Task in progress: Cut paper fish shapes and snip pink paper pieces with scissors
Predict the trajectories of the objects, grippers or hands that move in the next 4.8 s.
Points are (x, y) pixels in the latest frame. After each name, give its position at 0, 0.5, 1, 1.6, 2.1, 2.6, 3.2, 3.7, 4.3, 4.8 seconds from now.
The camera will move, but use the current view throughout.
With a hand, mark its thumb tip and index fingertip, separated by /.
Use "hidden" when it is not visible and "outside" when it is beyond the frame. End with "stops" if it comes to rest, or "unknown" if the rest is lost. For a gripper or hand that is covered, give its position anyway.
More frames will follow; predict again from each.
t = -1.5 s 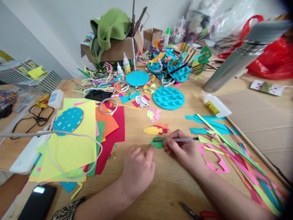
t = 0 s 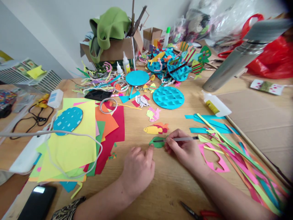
gray pen with black tip: (176, 139) (177, 139) (177, 139) (178, 140) (177, 140) (177, 140) (177, 141) (178, 141) (177, 142) (185, 139)
right hand: (165, 137)/(170, 142) (166, 137)/(170, 142) (167, 137)/(171, 143) (167, 138)/(171, 143) (167, 139)/(171, 143) (167, 139)/(172, 144) (166, 140)/(171, 144) (166, 140)/(171, 144) (166, 140)/(171, 145) (174, 136)/(175, 141)

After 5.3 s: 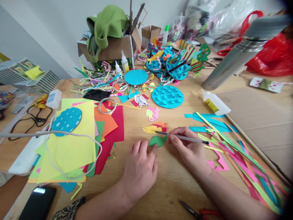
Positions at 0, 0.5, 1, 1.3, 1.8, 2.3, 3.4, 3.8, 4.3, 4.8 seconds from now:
gray pen with black tip: (182, 137) (183, 139) (182, 138) (179, 137) (175, 138) stops
right hand: (170, 134)/(171, 136) (171, 135)/(172, 138) (169, 134)/(172, 137) (167, 134)/(170, 138) (164, 136)/(168, 140) stops

